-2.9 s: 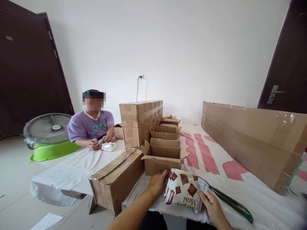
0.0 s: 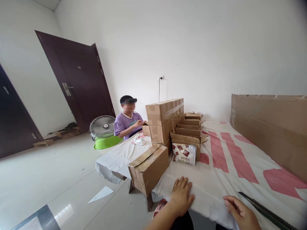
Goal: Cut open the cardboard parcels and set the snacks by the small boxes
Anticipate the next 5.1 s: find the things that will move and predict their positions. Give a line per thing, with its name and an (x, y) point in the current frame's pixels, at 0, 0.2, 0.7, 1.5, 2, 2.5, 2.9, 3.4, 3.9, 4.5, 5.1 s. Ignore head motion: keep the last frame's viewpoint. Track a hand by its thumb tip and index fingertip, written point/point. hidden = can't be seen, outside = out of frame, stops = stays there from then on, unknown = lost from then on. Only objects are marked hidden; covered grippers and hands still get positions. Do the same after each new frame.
cardboard parcel with yellowish tape: (149, 167) (149, 167) (149, 166) (209, 188) (215, 189) (213, 186) (214, 188) (212, 188) stops
green utility knife: (268, 213) (268, 213) (268, 213) (268, 213) (268, 213) (274, 211) (207, 162) (210, 169) (244, 178) (235, 177) (248, 180)
left hand: (193, 196)/(193, 184) (173, 205)/(174, 195) (149, 178)/(128, 168) (192, 195)/(187, 168) (189, 183)/(188, 165) (192, 190)/(189, 166) (193, 193)/(188, 166) stops
right hand: (225, 201)/(223, 199) (225, 202)/(223, 200) (225, 202)/(223, 201) (245, 195)/(238, 194) (240, 202)/(239, 193) (273, 209)/(267, 199) (225, 166)/(214, 160) (224, 171)/(215, 170) (265, 183)/(245, 178) (250, 181)/(237, 179) (265, 184)/(249, 180)

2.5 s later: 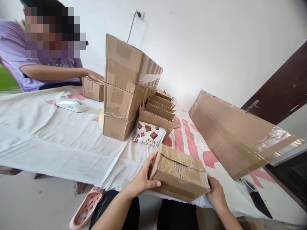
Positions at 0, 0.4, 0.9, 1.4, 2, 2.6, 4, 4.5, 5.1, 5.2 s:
green utility knife: (210, 183) (194, 158) (197, 167) (219, 173) (215, 172) (219, 173) hidden hidden hidden hidden
right hand: (207, 181)/(205, 174) (206, 161)/(196, 155) (205, 167)/(194, 164) (229, 175)/(214, 170) (220, 174)/(209, 171) (225, 174)/(214, 170) (200, 195)/(196, 189) (200, 179)/(198, 179) (194, 170)/(192, 164) (194, 170)/(193, 166)

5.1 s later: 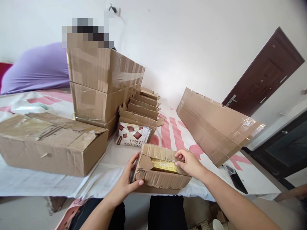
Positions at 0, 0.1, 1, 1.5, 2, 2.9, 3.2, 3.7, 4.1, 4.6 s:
yellow snack box: (164, 166) (164, 166) (164, 166) (164, 166) (164, 166) (164, 166) (164, 166) (164, 166) (169, 166) (178, 161)
left hand: (143, 177)/(138, 153) (143, 177)/(138, 153) (142, 176)/(139, 153) (143, 176)/(140, 154) (144, 175)/(140, 153) (142, 181)/(140, 155) (143, 181)/(140, 155) (142, 181)/(140, 155) (142, 182)/(140, 156) (147, 188)/(142, 155)
right hand: (177, 164)/(176, 158) (177, 164)/(176, 159) (178, 156)/(176, 159) (198, 161)/(199, 164) (209, 186)/(212, 189) (177, 180)/(176, 171) (189, 167)/(184, 170) (185, 169)/(186, 157) (181, 175)/(176, 160) (186, 162)/(185, 151)

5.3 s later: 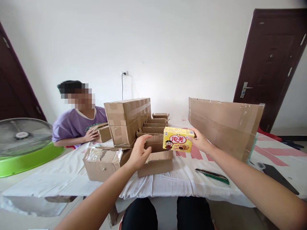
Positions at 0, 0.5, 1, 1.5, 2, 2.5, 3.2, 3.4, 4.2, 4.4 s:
cardboard parcel with yellowish tape: (155, 160) (155, 160) (155, 160) (156, 157) (154, 151) (152, 143) (151, 140) stops
yellow snack box: (178, 139) (179, 144) (181, 149) (177, 177) (181, 170) (179, 175) (172, 168) (155, 156) (146, 152) (146, 152)
right hand: (187, 137)/(188, 130) (179, 134)/(181, 128) (187, 161)/(182, 152) (189, 181)/(180, 175) (188, 178)/(182, 171) (188, 184)/(184, 173) (186, 178)/(187, 167) (188, 175)/(187, 169) (188, 174)/(186, 174) (189, 174)/(187, 174)

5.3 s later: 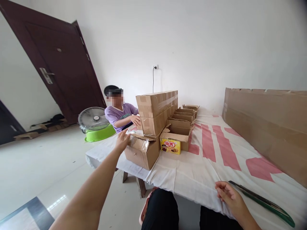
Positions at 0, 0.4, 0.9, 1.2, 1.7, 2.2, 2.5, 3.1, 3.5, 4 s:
green utility knife: (262, 203) (262, 203) (262, 203) (262, 203) (269, 206) (221, 154) (200, 159) (290, 196) (279, 223) (283, 223)
cardboard parcel with shiny clear tape: (141, 151) (142, 154) (178, 172) (202, 182) (207, 180) (201, 177) stops
left hand: (130, 134)/(128, 131) (137, 143)/(135, 142) (161, 155)/(165, 153) (178, 163)/(183, 157) (183, 165)/(185, 155) (180, 169)/(183, 155) (179, 169)/(183, 155) (180, 168)/(183, 156) (179, 169)/(184, 163) (179, 170)/(186, 171)
right hand: (217, 188)/(215, 185) (217, 188)/(215, 185) (217, 186)/(216, 184) (227, 182)/(223, 183) (262, 206)/(259, 196) (227, 160)/(223, 149) (217, 164)/(205, 161) (300, 204)/(285, 190) (268, 202)/(265, 199) (235, 174)/(236, 175)

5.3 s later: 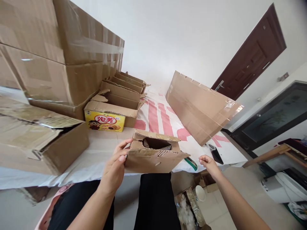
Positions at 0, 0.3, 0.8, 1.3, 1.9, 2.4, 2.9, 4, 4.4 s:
cardboard parcel with shiny clear tape: (154, 154) (154, 155) (155, 155) (157, 155) (159, 153) (158, 148) (162, 149) stops
white and blue printed snack bag: (156, 146) (156, 146) (156, 146) (156, 146) (157, 151) (154, 146) (177, 114) (224, 128) (200, 182)
left hand: (124, 154)/(133, 157) (120, 157)/(133, 158) (128, 159)/(132, 161) (139, 162)/(139, 149) (145, 164)/(139, 150) (146, 160)/(139, 146) (153, 131)/(143, 111) (189, 116)/(182, 108) (142, 168)/(143, 161)
right hand: (198, 159)/(199, 160) (197, 165)/(196, 163) (197, 162)/(195, 162) (198, 155)/(197, 155) (161, 154)/(154, 148) (163, 137)/(161, 140) (182, 110)/(179, 112) (202, 125)/(193, 121) (196, 166)/(188, 156)

